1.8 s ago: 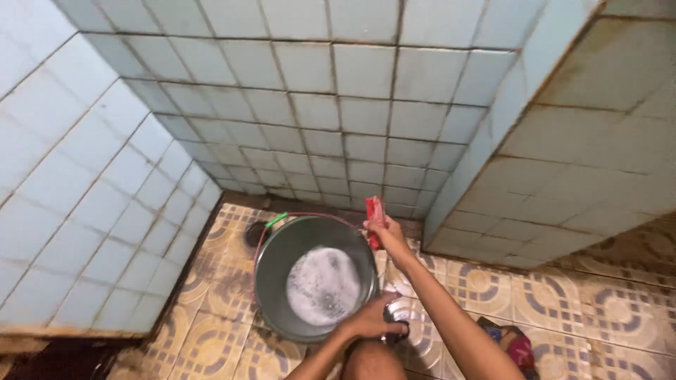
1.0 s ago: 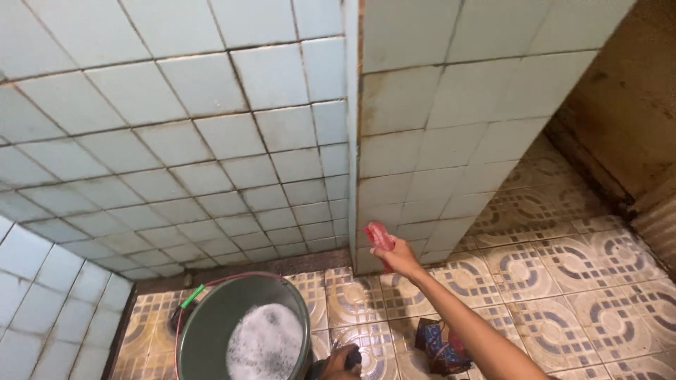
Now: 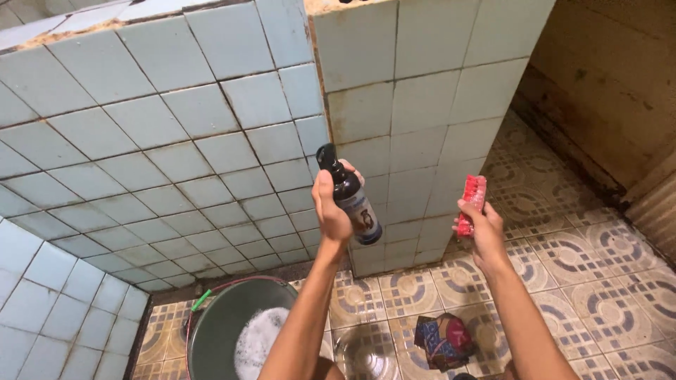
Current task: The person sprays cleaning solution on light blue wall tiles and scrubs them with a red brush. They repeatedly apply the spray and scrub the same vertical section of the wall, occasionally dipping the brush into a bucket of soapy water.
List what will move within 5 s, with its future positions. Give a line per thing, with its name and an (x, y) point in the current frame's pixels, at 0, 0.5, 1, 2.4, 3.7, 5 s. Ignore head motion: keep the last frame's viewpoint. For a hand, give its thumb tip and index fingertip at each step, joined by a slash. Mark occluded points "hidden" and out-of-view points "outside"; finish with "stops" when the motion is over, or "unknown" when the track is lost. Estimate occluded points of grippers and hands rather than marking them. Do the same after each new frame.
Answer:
red scrub brush: (471, 204) (436, 219) (457, 205) (468, 181) (478, 156) (403, 23)
dark spray bottle: (353, 202) (369, 228) (362, 223) (346, 181) (356, 154) (383, 235)
left hand: (321, 173)/(356, 173) (360, 189)/(359, 186) (359, 202)/(346, 193) (367, 160)/(336, 135) (378, 136)/(355, 103) (400, 212)/(378, 198)
right hand: (460, 203)/(465, 205) (426, 219)/(424, 208) (447, 204)/(447, 196) (457, 182)/(466, 174) (462, 158)/(478, 151) (388, 43)/(435, 1)

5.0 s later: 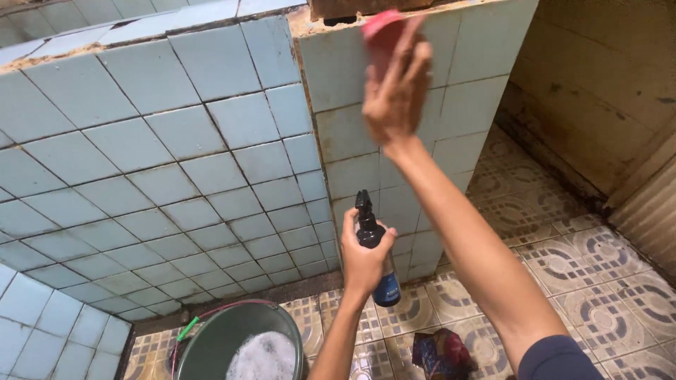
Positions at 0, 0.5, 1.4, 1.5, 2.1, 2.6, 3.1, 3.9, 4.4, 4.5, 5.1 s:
red scrub brush: (387, 44) (443, 23) (366, 48) (414, 38) (452, 58) (334, 102) (477, 10) (513, 27) (339, 135) (330, 153) (488, 87)
dark spray bottle: (376, 253) (360, 257) (356, 256) (356, 257) (367, 241) (370, 249) (367, 251) (365, 253) (351, 248) (342, 248) (352, 249)
left hand: (392, 229)/(369, 215) (371, 232)/(349, 220) (367, 232)/(346, 220) (368, 233)/(346, 221) (384, 224)/(363, 201) (389, 240)/(368, 212) (385, 236)/(364, 212) (382, 239)/(361, 214) (368, 234)/(345, 214) (355, 230)/(334, 213) (367, 234)/(345, 212)
right hand: (372, 63)/(417, 23) (428, 31)/outside (377, 62)/(381, 47) (405, 57)/(423, 18) (438, 73)/(467, 41) (337, 110)/(310, 103) (460, 27)/outside (498, 42)/(530, 10) (334, 133)/(342, 146) (334, 163)/(311, 155) (476, 97)/(504, 71)

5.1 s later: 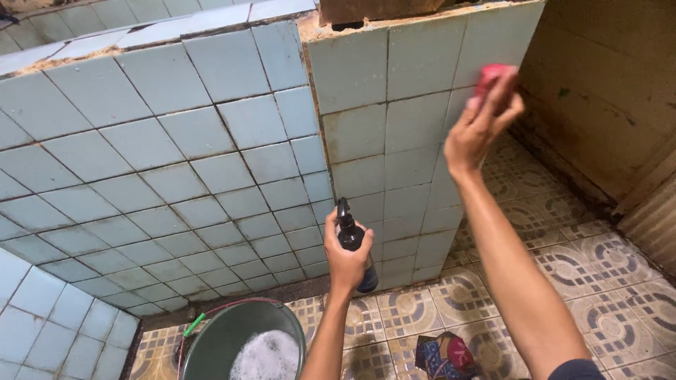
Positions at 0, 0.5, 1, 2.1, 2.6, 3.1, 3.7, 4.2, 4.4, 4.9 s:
red scrub brush: (493, 89) (338, 166) (322, 47) (332, 57) (339, 162) (387, 14) (316, 83) (525, 25) (527, 27) (334, 96)
dark spray bottle: (356, 247) (334, 248) (335, 249) (338, 246) (332, 246) (332, 245) (336, 246) (344, 245) stops
left hand: (371, 232)/(350, 211) (347, 231)/(326, 213) (347, 231)/(327, 215) (350, 229)/(330, 213) (343, 227)/(324, 215) (344, 227)/(325, 214) (347, 226)/(328, 213) (357, 227)/(336, 209) (357, 227)/(334, 207) (361, 231)/(338, 208)
right hand: (481, 99)/(510, 73) (338, 183)/(312, 182) (337, 59)/(297, 48) (338, 65)/(306, 55) (339, 175)/(311, 183) (374, 16)/outside (318, 91)/(293, 84) (522, 40)/(554, 12) (520, 37)/(556, 14) (335, 108)/(316, 87)

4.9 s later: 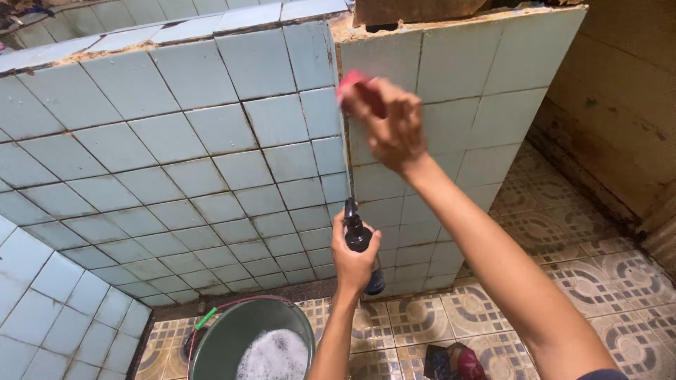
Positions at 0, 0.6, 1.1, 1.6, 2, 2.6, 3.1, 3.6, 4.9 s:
red scrub brush: (362, 97) (547, 85) (508, 225) (516, 220) (513, 217) (527, 227) (517, 226) (518, 227) (587, 40)
dark spray bottle: (362, 248) (365, 250) (458, 126) (495, 101) (491, 102) (495, 114) (495, 110) (514, 94) (423, 291)
left hand: (380, 235)/(358, 210) (380, 233)/(361, 210) (484, 123)/(483, 74) (524, 95)/(528, 50) (518, 96)/(520, 54) (520, 106)/(524, 69) (523, 103)/(522, 70) (551, 84)/(546, 46) (447, 286)/(430, 247)
right hand: (362, 110)/(346, 88) (538, 95)/(580, 68) (514, 222)/(545, 208) (520, 215)/(555, 203) (516, 217)/(551, 202) (529, 228)/(566, 214) (519, 226)/(553, 210) (521, 226)/(553, 210) (576, 44)/(643, 4)

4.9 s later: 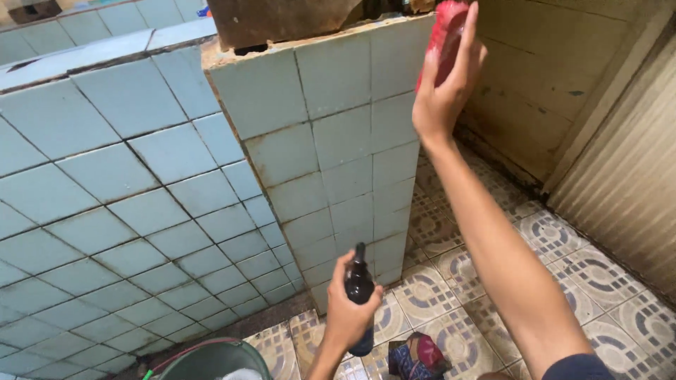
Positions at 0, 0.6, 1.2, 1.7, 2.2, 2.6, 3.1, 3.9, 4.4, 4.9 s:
red scrub brush: (444, 44) (387, 41) (301, 73) (400, 23) (341, 39) (245, 114) (432, 30) (235, 118) (226, 110) (268, 47)
dark spray bottle: (360, 299) (356, 298) (348, 299) (346, 305) (350, 304) (344, 307) (344, 308) (325, 313) stops
left hand: (381, 289)/(360, 254) (374, 282)/(360, 260) (367, 283)/(352, 261) (366, 289)/(349, 260) (370, 289)/(354, 260) (363, 292)/(347, 262) (364, 294)/(348, 262) (344, 296)/(327, 266) stops
right hand: (438, 48)/(476, 11) (380, 60)/(395, 24) (307, 83)/(299, 53) (395, 44)/(406, 5) (338, 58)/(340, 22) (247, 128)/(223, 123) (423, 42)/(449, 10) (227, 142)/(206, 125) (222, 128)/(202, 118) (268, 63)/(251, 30)

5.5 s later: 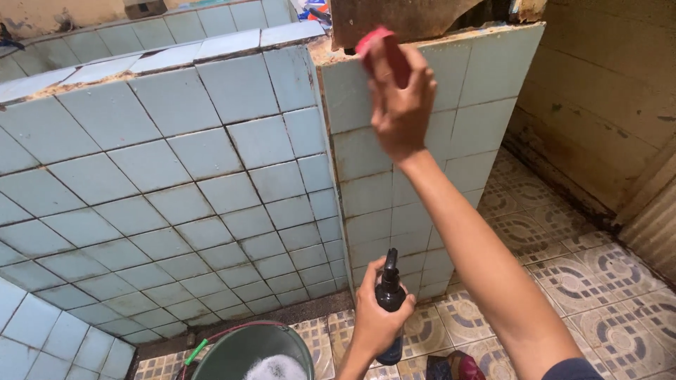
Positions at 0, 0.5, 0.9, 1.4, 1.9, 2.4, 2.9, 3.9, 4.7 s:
red scrub brush: (384, 59) (392, 73) (357, 85) (483, 74) (483, 82) (404, 110) (499, 50) (445, 58) (481, 52)
dark spray bottle: (390, 307) (371, 280) (366, 270) (358, 247) (367, 205) stops
left hand: (410, 295)/(394, 263) (387, 265)/(368, 238) (382, 257)/(365, 232) (372, 232)/(355, 210) (389, 196)/(376, 169) (386, 197)/(373, 166) (382, 192)/(371, 166) (388, 194)/(378, 168) (387, 193)/(377, 166)
right hand: (375, 72)/(381, 46) (383, 85)/(391, 60) (360, 94)/(350, 74) (470, 84)/(493, 55) (468, 89)/(492, 62) (392, 125)/(394, 101) (481, 59)/(517, 32) (435, 70)/(451, 36) (467, 59)/(492, 28)

